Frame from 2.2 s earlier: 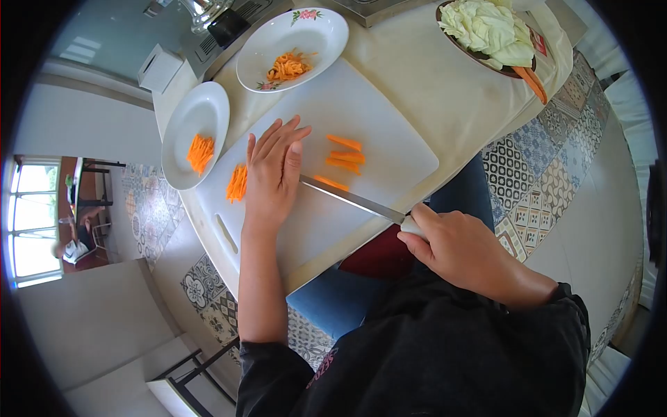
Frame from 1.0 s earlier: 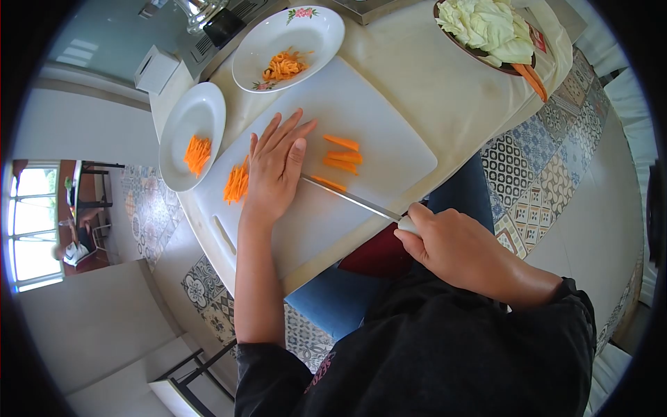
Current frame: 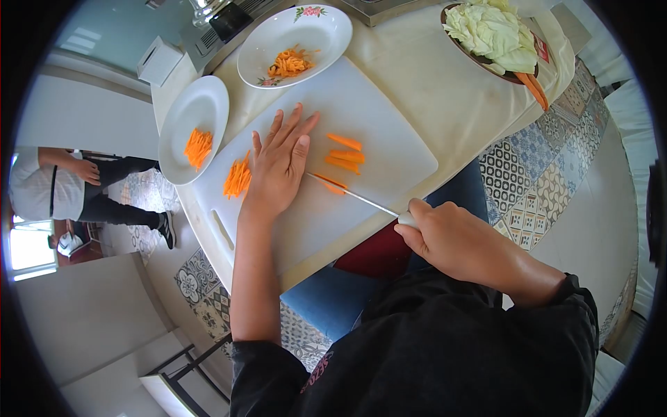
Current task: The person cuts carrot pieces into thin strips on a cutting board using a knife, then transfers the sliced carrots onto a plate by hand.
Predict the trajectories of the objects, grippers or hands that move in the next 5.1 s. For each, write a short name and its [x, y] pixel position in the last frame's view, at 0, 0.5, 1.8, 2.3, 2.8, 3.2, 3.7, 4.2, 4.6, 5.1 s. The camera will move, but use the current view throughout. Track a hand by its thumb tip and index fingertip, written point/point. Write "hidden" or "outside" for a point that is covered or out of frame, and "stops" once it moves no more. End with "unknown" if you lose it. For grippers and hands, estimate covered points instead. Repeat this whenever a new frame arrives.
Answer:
white-handled kitchen knife: [373, 204] [371, 206] [382, 196] [368, 202] [357, 207] [358, 207] [360, 207] [363, 208] stops
left hand: [306, 136]/[313, 116] [306, 143]/[308, 125] [318, 164]/[327, 150] [285, 140]/[290, 126] [272, 136]/[277, 127] [274, 136]/[281, 126] [276, 132]/[278, 119] [311, 139]/[310, 110] [311, 137]/[313, 113] [314, 138]/[316, 117]
right hand: [403, 228]/[423, 226] [401, 236]/[423, 231] [404, 225]/[426, 220] [399, 237]/[422, 229] [390, 241]/[413, 231] [388, 241]/[412, 232] [389, 239]/[412, 230] [389, 237]/[411, 230] stops

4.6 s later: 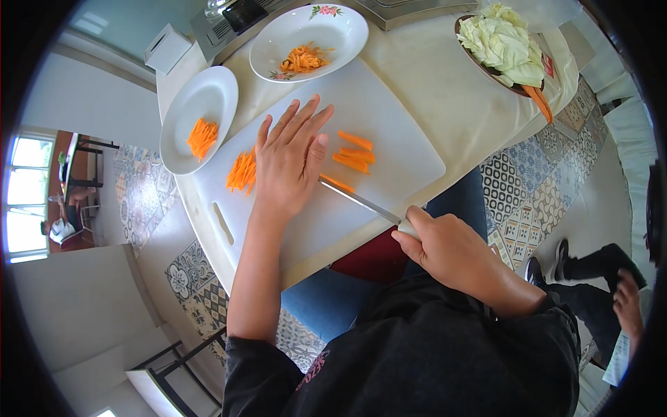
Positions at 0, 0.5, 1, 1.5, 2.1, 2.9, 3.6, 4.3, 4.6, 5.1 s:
white-handled kitchen knife: [372, 206] [374, 205] [374, 205] [372, 204] [378, 191] [364, 210] [364, 209] [365, 207] stops
left hand: [325, 133]/[327, 109] [327, 135]/[330, 114] [326, 133]/[330, 113] [314, 132]/[322, 112] [288, 127]/[296, 123] [293, 129]/[295, 117] [292, 129]/[295, 116] [293, 131]/[299, 117] [300, 124]/[304, 109] [315, 125]/[317, 108]

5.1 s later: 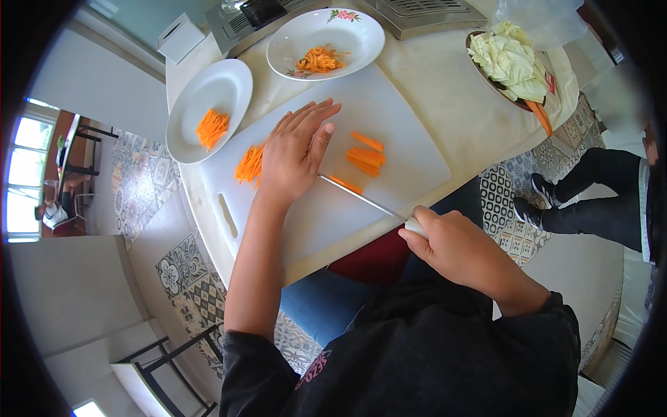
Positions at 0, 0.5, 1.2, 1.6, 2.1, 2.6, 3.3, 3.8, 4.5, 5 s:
white-handled kitchen knife: [379, 206] [377, 206] [379, 207] [378, 199] [382, 198] [384, 203] [405, 158] [408, 162] [409, 168] [406, 188]
carrot piece: [345, 185] [345, 185] [345, 185] [345, 185] [345, 185] [345, 185] [345, 185] [359, 189] [345, 200] [335, 208]
left hand: [333, 122]/[334, 107] [332, 126]/[337, 110] [333, 126]/[337, 108] [314, 128]/[318, 106] [334, 170]/[332, 134] [337, 181]/[348, 122] [321, 159]/[317, 118] [354, 196]/[348, 187] [351, 197]/[348, 187] [336, 206]/[332, 198]
right hand: [403, 235]/[425, 234] [402, 232]/[424, 232] [401, 230]/[424, 232] [403, 225]/[421, 227] [404, 227]/[417, 229] [402, 233]/[416, 228] [428, 201]/[440, 203] [430, 207]/[432, 198] [438, 215]/[440, 216] [435, 237]/[440, 226]

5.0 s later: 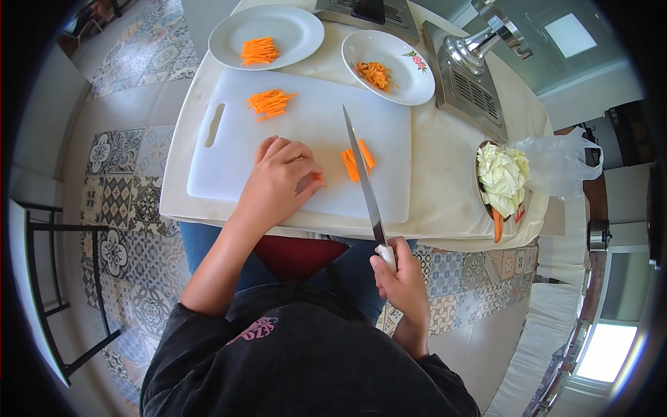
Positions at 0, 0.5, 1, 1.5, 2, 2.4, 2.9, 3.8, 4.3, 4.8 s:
white-handled kitchen knife: [372, 206] [365, 213] [344, 214] [341, 214] [341, 214] [340, 208] [342, 214] [341, 211] [343, 213] [371, 207]
left hand: [313, 182]/[317, 173] [307, 195]/[312, 184] [309, 197]/[317, 184] [309, 196]/[316, 185] [308, 195]/[315, 186] [308, 195]/[314, 187] [307, 195]/[312, 189] [301, 196]/[307, 182] [314, 192]/[321, 173] [303, 192]/[317, 173]
right hand: [372, 256]/[378, 252] [374, 263]/[382, 253] [359, 261]/[370, 251] [361, 261]/[373, 255] [358, 255]/[372, 254] [357, 246]/[371, 244] [362, 254]/[374, 247] [363, 250]/[376, 237] [363, 251]/[376, 238] [381, 252]/[389, 240]

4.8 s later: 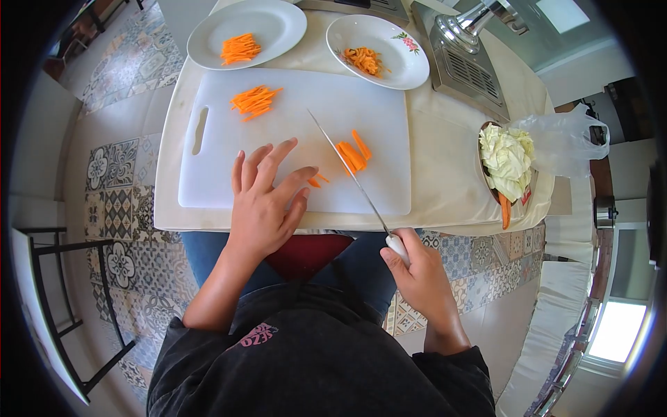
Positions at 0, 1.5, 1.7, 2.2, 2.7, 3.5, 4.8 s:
white-handled kitchen knife: [370, 202] [343, 204] [343, 205] [339, 201] [337, 199] [347, 196] [344, 206]
left hand: [296, 192]/[309, 171] [308, 194]/[310, 177] [308, 193]/[310, 176] [301, 193]/[305, 175] [303, 194]/[305, 173] [308, 192]/[315, 171] [314, 188]/[318, 165]
right hand: [383, 249]/[392, 235] [360, 251]/[373, 248] [359, 252]/[373, 251] [353, 246]/[371, 245] [360, 244]/[373, 241] [367, 241]/[379, 233] [371, 248]/[381, 232]

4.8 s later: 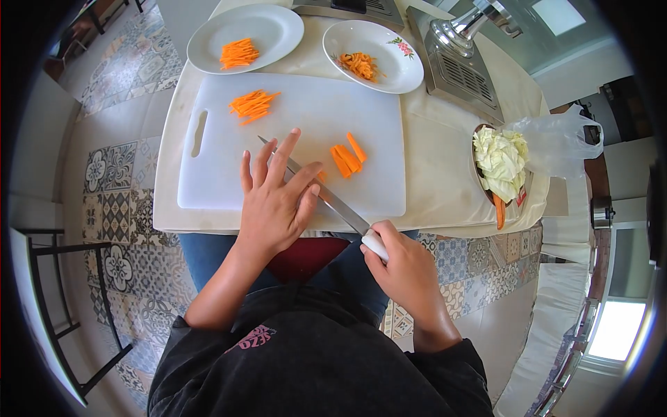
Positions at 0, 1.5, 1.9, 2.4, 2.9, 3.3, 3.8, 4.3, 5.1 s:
left hand: [310, 190]/[314, 167] [300, 189]/[302, 184] [297, 191]/[296, 189] stops
right hand: [366, 248]/[376, 233] [354, 257]/[367, 252] [351, 258]/[365, 254] [353, 254]/[366, 249] [364, 254]/[375, 249] [370, 255]/[382, 251] [361, 259]/[372, 250] [354, 249]/[368, 243] [353, 248]/[367, 243]

